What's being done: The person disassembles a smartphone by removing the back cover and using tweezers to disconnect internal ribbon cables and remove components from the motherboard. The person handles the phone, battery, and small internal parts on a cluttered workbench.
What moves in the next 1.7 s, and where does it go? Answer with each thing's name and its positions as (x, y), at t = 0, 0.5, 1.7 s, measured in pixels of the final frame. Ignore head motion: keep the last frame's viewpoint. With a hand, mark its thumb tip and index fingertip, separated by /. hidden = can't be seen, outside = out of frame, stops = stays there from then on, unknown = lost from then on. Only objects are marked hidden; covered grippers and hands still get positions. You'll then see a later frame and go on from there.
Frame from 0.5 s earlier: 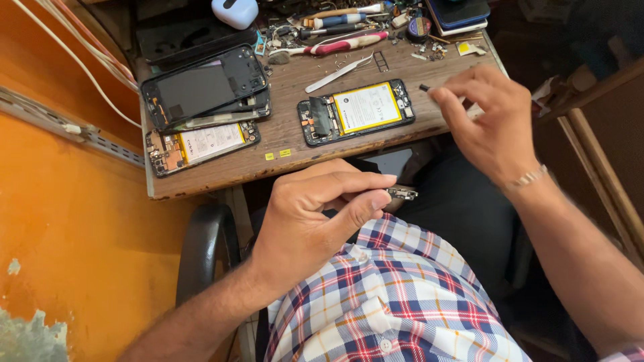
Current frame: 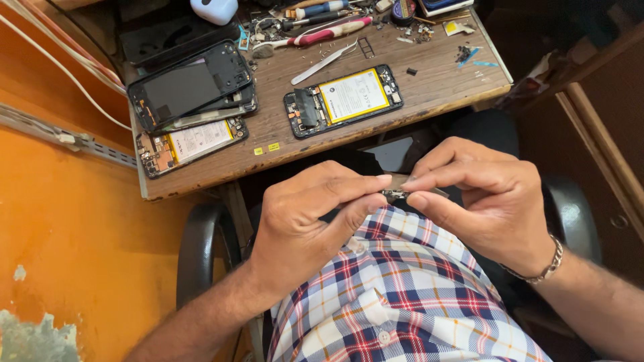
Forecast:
right hand: (412, 200)/(410, 184) (430, 205)/(418, 199) (420, 200)/(411, 189)

